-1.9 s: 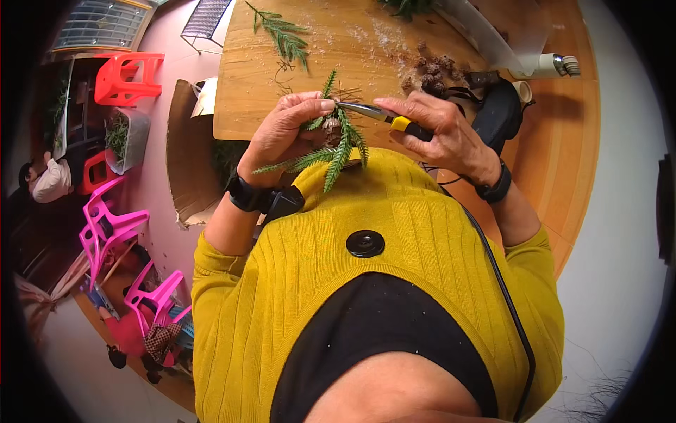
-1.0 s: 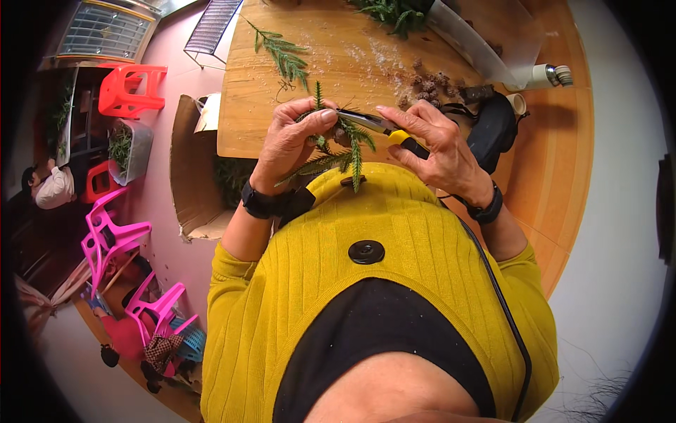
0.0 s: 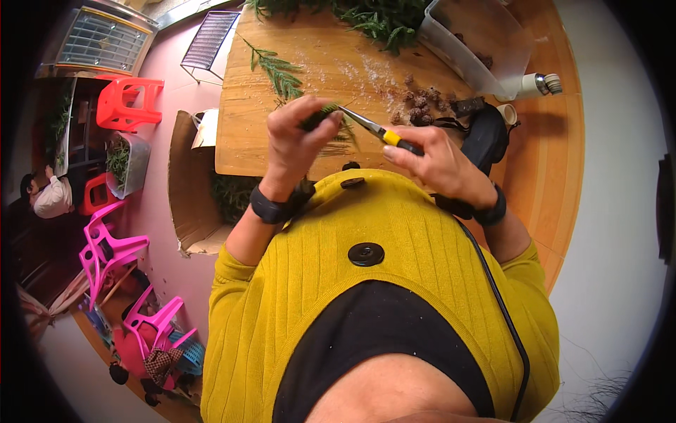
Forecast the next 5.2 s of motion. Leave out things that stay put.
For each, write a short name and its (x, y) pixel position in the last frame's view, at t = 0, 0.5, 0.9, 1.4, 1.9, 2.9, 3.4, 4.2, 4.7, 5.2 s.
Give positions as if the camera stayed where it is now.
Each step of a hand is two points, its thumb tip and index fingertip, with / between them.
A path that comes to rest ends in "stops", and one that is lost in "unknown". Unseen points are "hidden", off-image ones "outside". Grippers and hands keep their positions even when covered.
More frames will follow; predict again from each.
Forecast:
yellow and black needle-nose pliers: (387, 135) (388, 130) (395, 130) (389, 137) (399, 134) (406, 137) (399, 143) (403, 144) (403, 144) (406, 139)
green pine sprig with cones attached: (334, 123) (334, 136) (340, 142) (338, 134) (346, 148) (349, 140) (354, 144) (358, 147) (351, 133) (354, 131)
left hand: (337, 113)/(337, 109) (323, 109)/(327, 109) (329, 107)/(334, 108) (338, 111)/(339, 111) (337, 118)/(344, 116) (333, 115)/(340, 114) (340, 121)/(346, 119) (344, 120)/(352, 121) (355, 121)/(358, 117) (344, 119)/(351, 115)
right hand: (392, 154)/(379, 121) (391, 146)/(378, 105) (393, 144)/(379, 108) (391, 153)/(383, 116) (396, 150)/(383, 112) (403, 154)/(395, 118) (398, 159)/(390, 126) (400, 159)/(395, 122) (405, 148)/(391, 157) (408, 153)/(401, 123)

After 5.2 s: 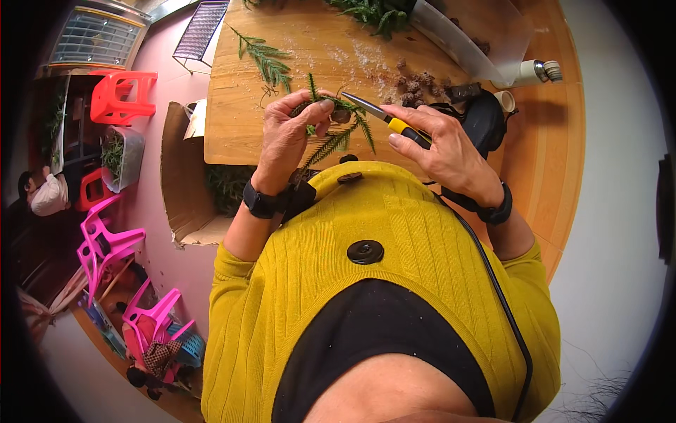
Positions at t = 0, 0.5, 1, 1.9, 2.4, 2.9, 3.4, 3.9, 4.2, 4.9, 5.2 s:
yellow and black needle-nose pliers: (393, 123) (392, 128) (395, 138) (405, 133) (401, 134) (397, 138) (395, 141) (388, 135) (399, 110) (383, 142) (356, 158)
green pine sprig with cones attached: (338, 114) (341, 119) (340, 129) (338, 127) (333, 127) (331, 128) (334, 127) (330, 123) (311, 102) (274, 117) (271, 144)
left hand: (326, 103)/(334, 98) (332, 108)/(338, 98) (348, 126)/(351, 103) (346, 132)/(343, 111) (341, 136)/(334, 111) (338, 136)/(335, 118) (340, 132)/(337, 114) (338, 125)/(337, 113) (286, 97)/(297, 88) (261, 129)/(261, 108) (258, 142)/(259, 124)
right hand: (395, 137)/(388, 105) (395, 138)/(386, 112) (398, 154)/(386, 152) (415, 152)/(398, 106) (406, 153)/(390, 109) (406, 155)/(388, 114) (402, 158)/(391, 123) (389, 154)/(378, 122) (399, 119)/(399, 99) (372, 120)/(372, 96) (282, 148)/(266, 113)

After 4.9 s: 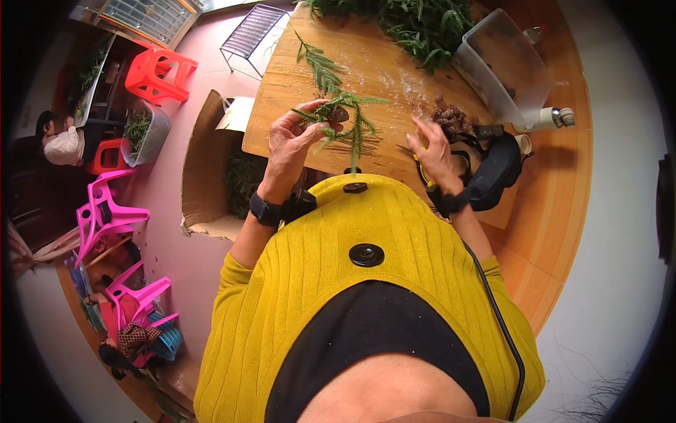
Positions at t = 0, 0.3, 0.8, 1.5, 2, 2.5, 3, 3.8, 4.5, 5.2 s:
green pine sprig with cones attached: (338, 113) (335, 133) (322, 147) (323, 142) (320, 143) (323, 147) (310, 149) hidden hidden hidden
left hand: (325, 120)/(327, 103) (322, 130)/(325, 114) (304, 132)/(312, 123) (315, 150)/(310, 137) (309, 156)/(307, 144) (311, 162)/(311, 144) (301, 159)/(298, 145) (262, 190)/(258, 180) (314, 157)/(310, 141) (333, 177)/(335, 154)
right hand: (410, 140)/(413, 120) (347, 137)/(341, 103) (334, 150)/(329, 120) (338, 141)/(337, 129) (337, 152)/(340, 142) (342, 155)/(343, 149) (337, 151)/(333, 139) (436, 176)/(438, 172) (443, 196)/(443, 193) (440, 196)/(441, 192)

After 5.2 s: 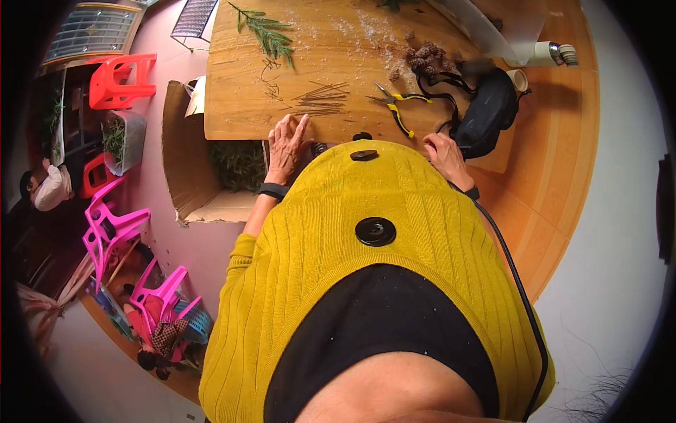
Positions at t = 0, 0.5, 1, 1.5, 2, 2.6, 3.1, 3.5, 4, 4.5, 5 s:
small frosted pine cone: hidden hidden hidden hidden hidden (378, 65) (322, 75) (316, 79) (315, 80) (321, 80) (323, 83)
thin brown wire piece: hidden hidden hidden hidden hidden (443, 92) (347, 97) (341, 96) (338, 100) (340, 97) (336, 94)
left hand: (307, 140)/(303, 116) (313, 145)/(312, 122) (319, 148)/(323, 139) (359, 113)/(359, 114) (383, 79)/(391, 70) (381, 68)/(387, 55) (333, 87)/(319, 63) (327, 90)/(309, 71) (328, 92)/(311, 73) stops

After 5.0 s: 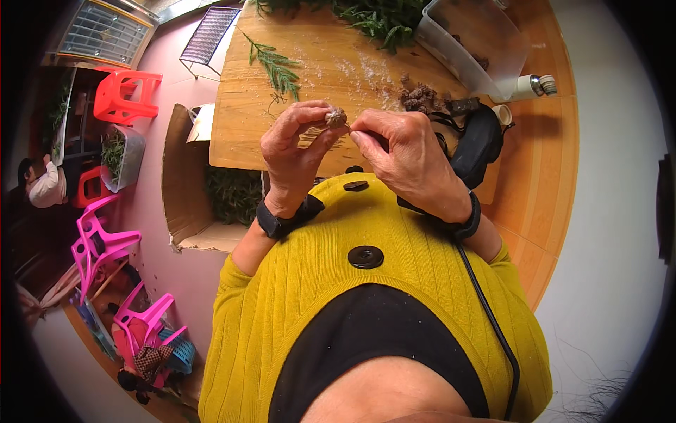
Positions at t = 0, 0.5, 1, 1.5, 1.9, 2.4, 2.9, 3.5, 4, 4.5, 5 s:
small frosted pine cone: (336, 117) (336, 116) (336, 114) (340, 116) (339, 116) (342, 121) (343, 121) (336, 113) (334, 115) (345, 128) (341, 124)
thin brown wire piece: (349, 128) (347, 126) (349, 123) (351, 123) (347, 121) (338, 110) (336, 105) (335, 103) (332, 98) (345, 115) (348, 114)
left hand: (337, 129)/(328, 111) (339, 128)/(329, 100) (337, 127)/(327, 105) (339, 127)/(331, 110) (335, 126)/(327, 108) (342, 132)/(336, 106) (341, 131)/(337, 106) (335, 127)/(330, 103) (334, 130)/(335, 105) (350, 138)/(351, 120) (350, 128)/(353, 120)
right hand: (359, 133)/(359, 129) (357, 130)/(359, 124) (361, 127)/(360, 121) (359, 124)/(360, 119) (354, 130)/(362, 131) (352, 128)/(360, 129) (354, 127)/(358, 134) (354, 133)/(352, 119) (352, 134)/(350, 122) (348, 124)/(351, 119) (354, 122)/(357, 117)

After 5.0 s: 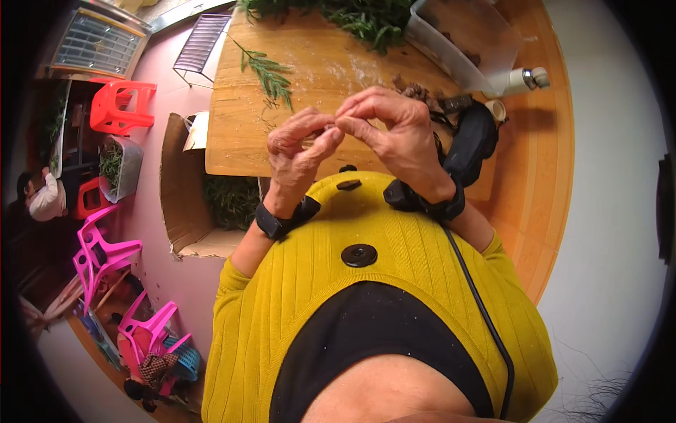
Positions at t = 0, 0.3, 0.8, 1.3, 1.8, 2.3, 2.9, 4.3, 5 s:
yellow and black needle-nose pliers: (383, 136) (383, 136) (383, 142) (386, 132) (367, 123) (333, 87) (330, 89) (358, 132) (364, 142)
small frosted pine cone: (328, 129) (329, 125) (314, 116) (298, 120) (299, 122) (316, 134) (314, 134) (296, 126) (302, 131)
thin brown wire piece: (335, 119) (328, 112) (317, 101) (299, 104) (299, 105) (318, 117) (321, 121) (307, 107) (317, 116)
left hand: (337, 133)/(340, 124) (333, 131)/(337, 119) (313, 121)/(319, 108) (299, 124)/(301, 110) (302, 128)/(302, 114) (314, 139)/(318, 126) (314, 135)/(315, 123) (300, 132)/(297, 115) (304, 136)/(306, 120)
right hand: (340, 127)/(343, 122) (379, 106)/(376, 98) (390, 160)/(384, 131) (396, 147)/(387, 118) (368, 142)/(362, 110) (320, 118)/(317, 97) (318, 114)/(316, 92) (369, 144)/(352, 114) (371, 156)/(357, 131)

